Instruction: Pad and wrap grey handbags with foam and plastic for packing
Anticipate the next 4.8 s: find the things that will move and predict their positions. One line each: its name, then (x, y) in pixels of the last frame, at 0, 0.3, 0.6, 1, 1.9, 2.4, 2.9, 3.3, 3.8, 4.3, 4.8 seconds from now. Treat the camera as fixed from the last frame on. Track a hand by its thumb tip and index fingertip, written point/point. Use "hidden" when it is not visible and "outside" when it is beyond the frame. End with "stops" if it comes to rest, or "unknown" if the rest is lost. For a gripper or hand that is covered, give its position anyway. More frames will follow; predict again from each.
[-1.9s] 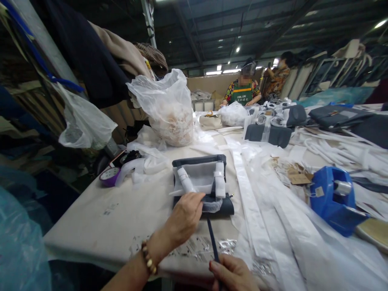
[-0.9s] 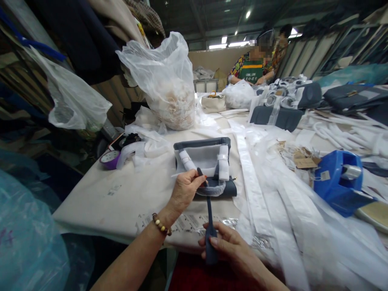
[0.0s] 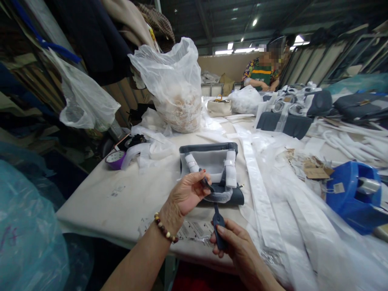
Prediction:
grey leather strap with tag: (216, 215) (217, 210) (218, 209) (216, 208) (211, 208) (209, 210) (201, 214) (197, 216) (193, 215) (196, 213) (203, 216)
left hand: (209, 175)/(204, 176) (199, 184)/(196, 181) (192, 186)/(187, 188) (199, 192)/(193, 193) (204, 210)/(208, 209) (204, 217)/(210, 211) (196, 218)/(203, 218) (190, 227)/(199, 235) (186, 237)/(196, 243) (194, 249)/(201, 238) (200, 217)/(198, 236)
right hand: (217, 225)/(215, 229) (218, 217)/(216, 217) (221, 221)/(223, 213) (222, 236)/(214, 214) (220, 215)/(211, 211) (218, 216)/(210, 210) (209, 223)/(203, 213) (203, 227)/(196, 217) (200, 225)/(194, 216) (203, 234)/(193, 222) (212, 237)/(200, 225)

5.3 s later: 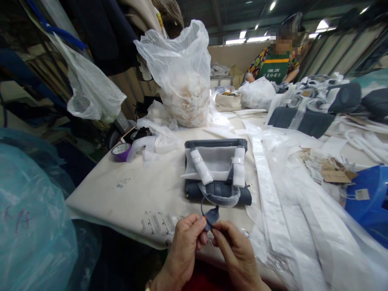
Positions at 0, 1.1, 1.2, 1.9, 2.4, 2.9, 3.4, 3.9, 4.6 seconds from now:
grey leather strap with tag: (210, 217) (216, 221) (215, 220) (217, 220) (217, 220) (215, 220) (213, 217) (213, 222) (213, 227)
left hand: (207, 218)/(204, 234) (217, 234)/(215, 241) (217, 234)/(213, 242) (218, 233)/(216, 245) (215, 235)/(221, 249) (214, 239)/(227, 242) (211, 243)/(222, 243) (205, 238)/(212, 255) (209, 236)/(208, 251)
right hand: (216, 232)/(210, 230) (217, 228)/(213, 231) (218, 228)/(214, 233) (222, 226)/(216, 224) (225, 223)/(219, 224) (223, 230)/(219, 234) (212, 227)/(214, 234) (220, 235)/(218, 236) (225, 234)/(217, 227)

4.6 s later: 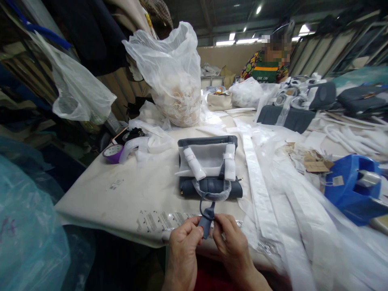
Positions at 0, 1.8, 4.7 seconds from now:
grey leather strap with tag: (207, 219) (222, 233) hidden
left hand: (203, 226)/(202, 241) (211, 230)/(213, 233) unknown
right hand: (218, 224)/(211, 219) (217, 226)/(214, 235) outside

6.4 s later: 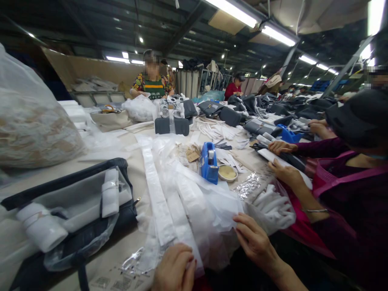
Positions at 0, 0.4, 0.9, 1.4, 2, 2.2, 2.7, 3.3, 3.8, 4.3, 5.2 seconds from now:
grey leather strap with tag: (83, 280) (83, 280) (83, 280) (83, 280) (83, 280) (83, 280) outside outside outside outside outside
small white foam sheet: (223, 210) (225, 203) (210, 202) (178, 262) outside (159, 265) outside outside outside outside outside
right hand: (240, 229)/(233, 229) (240, 231)/(226, 229) (234, 214)/(225, 205) (211, 228)/(206, 215) (132, 275)/(130, 275) (155, 241)/(157, 240) outside outside outside outside outside

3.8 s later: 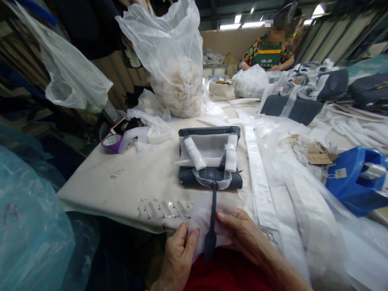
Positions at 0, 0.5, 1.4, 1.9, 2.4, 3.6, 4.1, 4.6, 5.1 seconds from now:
grey leather strap with tag: (212, 226) (212, 228) (212, 228) (212, 229) (213, 228) (213, 233) (214, 233) (215, 234) (213, 237)
small white foam sheet: (211, 225) (209, 231) (213, 234) (212, 232) (217, 232) (220, 241) (220, 236) (220, 237) (215, 241)
left hand: (199, 233)/(196, 241) (199, 247)/(203, 250) (210, 251)/(203, 244) (208, 246)/(208, 233) (207, 257)/(213, 237) (203, 236)/(200, 213) (220, 227)/(222, 226) (221, 226)/(222, 230) (226, 255)/(225, 233)
right hand: (217, 214)/(210, 213) (216, 213)/(209, 214) (218, 215)/(210, 214) (216, 209)/(209, 215) (217, 211)/(211, 218) (215, 213)/(214, 215) (217, 211)/(219, 214) (232, 209)/(223, 197) (218, 208)/(222, 215)

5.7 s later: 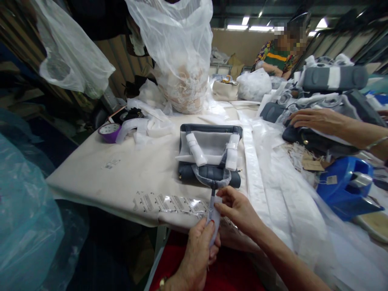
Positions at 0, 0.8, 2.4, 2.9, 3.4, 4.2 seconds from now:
grey leather strap with tag: (213, 220) (209, 221) hidden hidden (211, 212) (210, 207)
small white foam sheet: (213, 222) (209, 223) hidden hidden (212, 217) (211, 211)
piece of clear tape: hidden hidden (369, 191) (374, 219) (340, 215) (208, 202)
left hand: (217, 220)/(216, 232) (223, 230)/(217, 230) unknown
right hand: (216, 205)/(217, 201) (213, 203)/(216, 208) (379, 186)/(371, 190) (378, 214)/(366, 217) (345, 219)/(343, 228) (208, 201)/(218, 209)

